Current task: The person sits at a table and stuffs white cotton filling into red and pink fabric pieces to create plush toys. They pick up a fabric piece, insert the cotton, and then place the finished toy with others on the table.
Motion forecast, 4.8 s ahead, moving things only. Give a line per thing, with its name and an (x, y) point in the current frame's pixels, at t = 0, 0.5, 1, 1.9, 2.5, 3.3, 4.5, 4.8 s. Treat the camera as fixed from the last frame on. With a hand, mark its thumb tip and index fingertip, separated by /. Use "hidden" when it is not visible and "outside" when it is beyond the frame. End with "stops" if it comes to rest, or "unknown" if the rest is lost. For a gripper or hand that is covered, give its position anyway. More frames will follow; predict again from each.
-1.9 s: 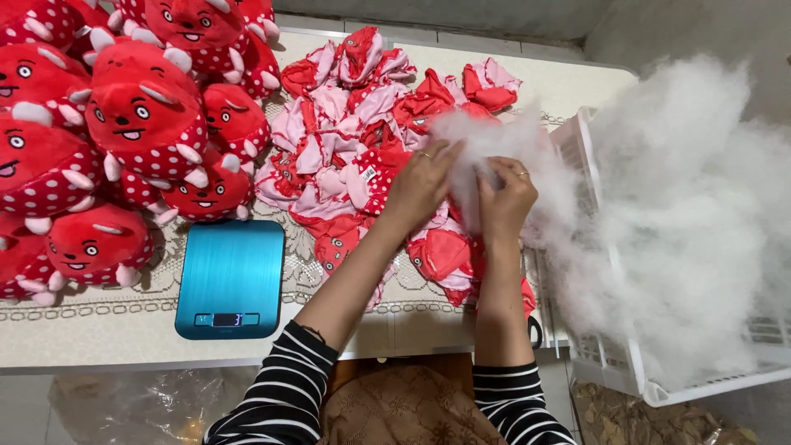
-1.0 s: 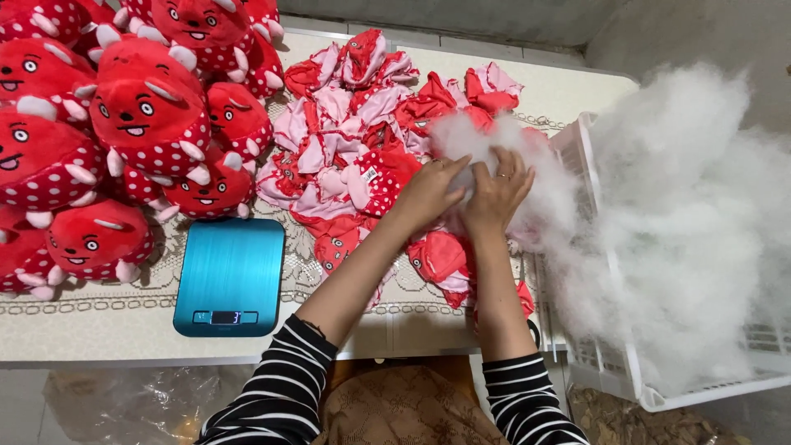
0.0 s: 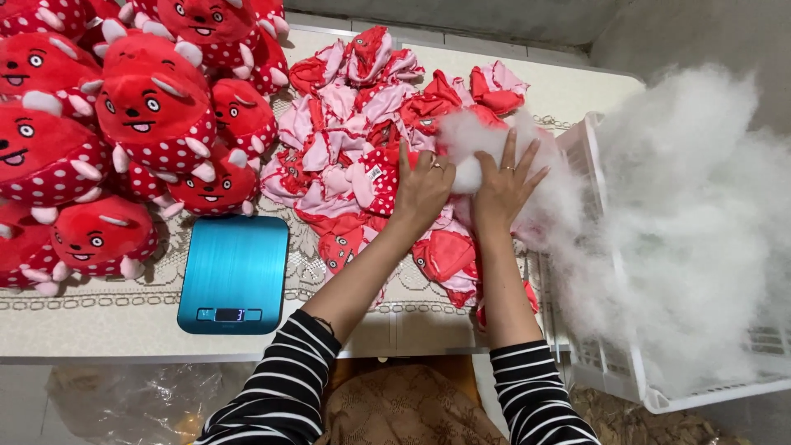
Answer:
red polka-dot plush toy shell: (382, 180) (381, 177) (400, 187) (393, 177) (394, 181) (406, 182) (394, 183) (388, 179)
left hand: (444, 171)/(446, 171) (418, 161)/(421, 158) (401, 152)/(413, 136) (393, 182)/(396, 170) (392, 166)/(385, 163) (401, 165)/(400, 158) (399, 170)/(402, 163) (387, 161)/(393, 155)
right hand: (482, 162)/(478, 155) (502, 186)/(505, 163) (436, 172)/(473, 116) (397, 188)/(395, 173) (412, 172)/(410, 145) (431, 158)/(441, 137) (410, 172)/(412, 141) (409, 177)/(411, 162)

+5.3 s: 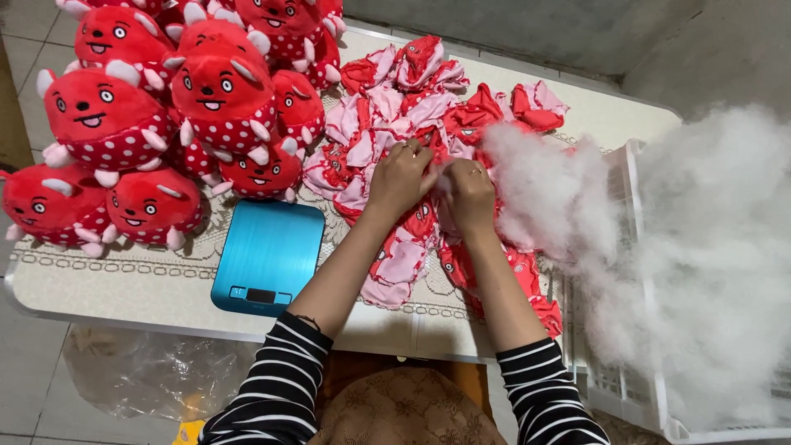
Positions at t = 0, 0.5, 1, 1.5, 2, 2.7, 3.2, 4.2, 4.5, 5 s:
red polka-dot plush toy shell: (429, 176) (430, 179) (447, 167) (450, 169) (446, 169) (445, 170) (437, 173) (441, 173) (445, 170) (449, 159)
left hand: (433, 163)/(426, 163) (426, 181)/(423, 147) (447, 161)/(446, 144) (444, 157)/(437, 159) (440, 154)/(436, 154) (436, 155)/(440, 144) (442, 157)/(450, 144) (451, 168)/(454, 160) (440, 154)/(446, 142) (458, 171)/(459, 168)
right hand: (445, 175)/(447, 173) (434, 180)/(433, 147) (457, 172)/(458, 162) (474, 163)/(471, 155) (457, 163)/(461, 162) (463, 162)/(468, 146) (457, 174)/(461, 143) (462, 178)/(469, 161) (441, 188)/(440, 171) (462, 160)/(476, 140)

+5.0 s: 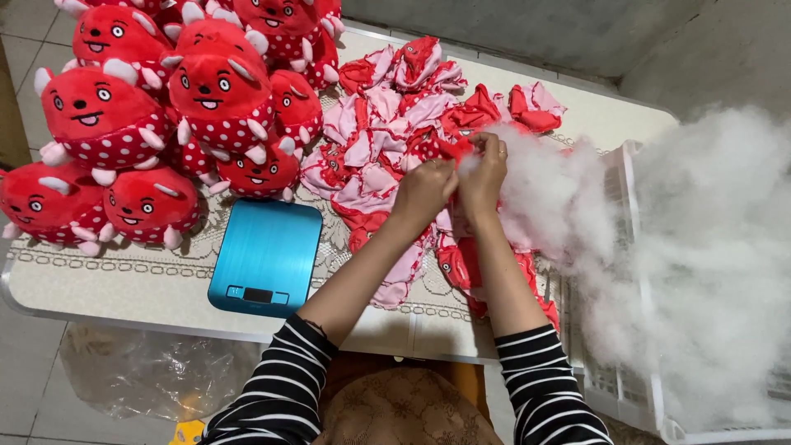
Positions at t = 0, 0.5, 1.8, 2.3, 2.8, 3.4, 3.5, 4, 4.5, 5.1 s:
red polka-dot plush toy shell: (445, 161) (444, 163) (449, 166) (437, 182) (445, 166) (438, 177) (440, 175) (440, 168) (451, 156) (437, 156)
left hand: (454, 172)/(455, 169) (454, 172)/(449, 166) (447, 176)/(456, 161) (435, 157)/(438, 136) (450, 170)/(454, 160) (441, 159)/(444, 150) (447, 164)/(449, 158) (435, 159)/(439, 134) (446, 172)/(452, 162) (441, 167)/(451, 161)
right hand: (458, 162)/(472, 142) (450, 168)/(455, 145) (468, 162)/(476, 158) (451, 173)/(453, 156) (450, 156)/(454, 149) (448, 166)/(447, 145) (451, 161)/(447, 150) (444, 163)/(451, 140) (464, 150)/(467, 141) (454, 167)/(452, 153)

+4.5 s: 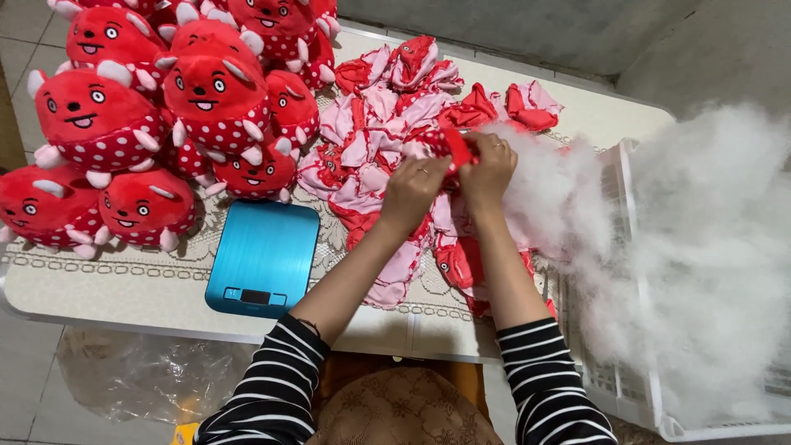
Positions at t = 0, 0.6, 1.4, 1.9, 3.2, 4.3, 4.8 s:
red polka-dot plush toy shell: (447, 155) (434, 155) (440, 176) (444, 157) (427, 179) (423, 168) (425, 171)
left hand: (443, 170)/(449, 161) (438, 165)/(447, 160) (437, 164)/(444, 152) (434, 174)/(434, 148) (424, 193)/(423, 173) (420, 176)/(417, 152) (423, 174)/(421, 155)
right hand: (461, 149)/(464, 140) (451, 166)/(449, 151) (446, 176)/(444, 164) (459, 156)/(470, 148) (424, 173)/(433, 170) (424, 177)/(426, 173) (427, 178)/(434, 161)

